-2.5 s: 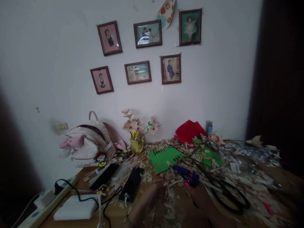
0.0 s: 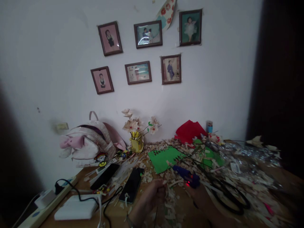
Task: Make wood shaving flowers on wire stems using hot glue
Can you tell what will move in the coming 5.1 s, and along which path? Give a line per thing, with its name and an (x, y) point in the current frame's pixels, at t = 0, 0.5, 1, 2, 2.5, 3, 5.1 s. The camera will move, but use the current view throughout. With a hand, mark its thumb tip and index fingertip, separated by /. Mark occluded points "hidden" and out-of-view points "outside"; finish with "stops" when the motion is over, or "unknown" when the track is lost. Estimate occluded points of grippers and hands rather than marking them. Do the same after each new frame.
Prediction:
blue hot glue gun: (188, 175) (188, 176) (186, 177) (178, 180) (178, 177) stops
wire stem with wood shaving flower: (164, 178) (162, 178) (159, 177) stops
left hand: (167, 182)/(162, 186) (164, 182)/(162, 184) (163, 181)/(160, 183) (165, 176)/(160, 181) (164, 177)/(158, 181) (163, 176)/(158, 181) (165, 177)/(163, 181)
right hand: (185, 183)/(183, 185) (185, 183)/(184, 187) (184, 184)/(183, 185) (186, 190)/(187, 193) unknown

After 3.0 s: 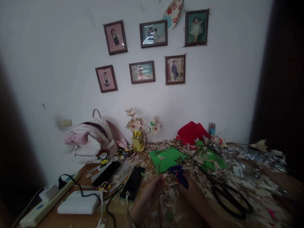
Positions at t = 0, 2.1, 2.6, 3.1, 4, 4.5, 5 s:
blue hot glue gun: (179, 174) (178, 176) (175, 177) (176, 182) stops
wire stem with wood shaving flower: (159, 175) (160, 177) (158, 176) (156, 173) (168, 177) (176, 183) (177, 184)
left hand: (165, 175)/(159, 180) (166, 177)/(164, 181) (164, 174)/(163, 180) (167, 176)/(162, 179) (171, 179)/(171, 188) (176, 190)/(176, 200) (177, 192)/(177, 202)
right hand: (180, 183)/(181, 175) (179, 184)/(177, 183) (176, 184)/(175, 184) (189, 188)/(194, 198) (184, 171)/(183, 173) stops

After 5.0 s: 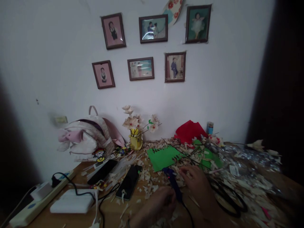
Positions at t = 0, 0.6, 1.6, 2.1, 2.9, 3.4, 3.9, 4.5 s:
wire stem with wood shaving flower: (173, 183) (174, 182) (174, 183) (174, 183) (166, 178) stops
right hand: (180, 170)/(179, 173) (181, 170)/(181, 171) (181, 168)/(181, 170) (181, 169)/(181, 170) (181, 172)/(179, 180) stops

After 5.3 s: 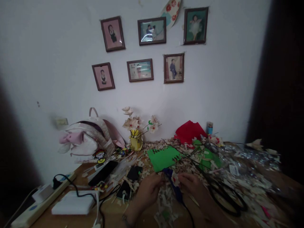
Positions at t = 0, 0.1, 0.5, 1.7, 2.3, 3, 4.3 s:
wire stem with wood shaving flower: (167, 180) (167, 180) (167, 180) (168, 180) (168, 181) (168, 180) (141, 173)
left hand: (162, 183)/(167, 184) (161, 183)/(166, 184) (162, 183)/(166, 185) (162, 183)/(169, 185) (162, 184)/(168, 187) (162, 184)/(168, 185) (126, 158)/(128, 160)
right hand: (177, 177)/(179, 184) (177, 177)/(178, 184) (178, 176)/(176, 180) (178, 178)/(176, 181) (178, 177)/(176, 180) (178, 177)/(179, 185) (160, 203)/(155, 195)

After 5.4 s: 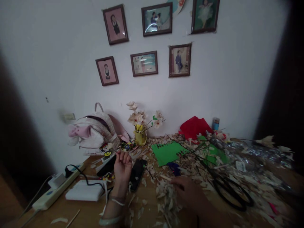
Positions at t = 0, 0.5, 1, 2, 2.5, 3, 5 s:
wire stem with wood shaving flower: (140, 164) (155, 165) (158, 172) (161, 172) (160, 170) (158, 172) (164, 168)
left hand: (119, 152)/(119, 153) (157, 162)/(156, 169) (163, 169)/(162, 179) (171, 183)/(163, 178) (168, 183)/(161, 176) (164, 184)/(160, 178) (168, 173)/(166, 175)
right hand: (176, 185)/(168, 186) (173, 182)/(171, 186) (187, 203)/(183, 203) (169, 186)/(173, 192) (173, 177)/(173, 182) (176, 176)/(175, 180) (170, 180)/(172, 180)

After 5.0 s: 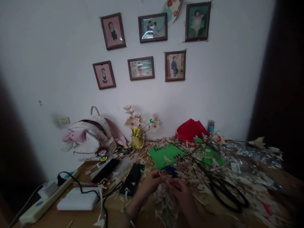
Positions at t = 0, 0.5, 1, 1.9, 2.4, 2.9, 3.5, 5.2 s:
wire stem with wood shaving flower: (161, 172) (162, 174) (164, 177) (165, 178) (165, 179) (166, 178) (164, 173) (162, 175)
left hand: (165, 177)/(163, 179) (170, 185)/(165, 183) (169, 180)/(167, 188) (168, 197)/(169, 187) (170, 189)/(167, 191) (174, 189)/(170, 190) (167, 182)/(165, 180) (163, 179)/(161, 183)
right hand: (167, 184)/(169, 184) (171, 178)/(170, 183) (169, 181)/(170, 188) (171, 180)/(170, 185) (171, 179)/(170, 185) (169, 180)/(172, 187) (172, 176)/(174, 188) (172, 192)/(170, 198)

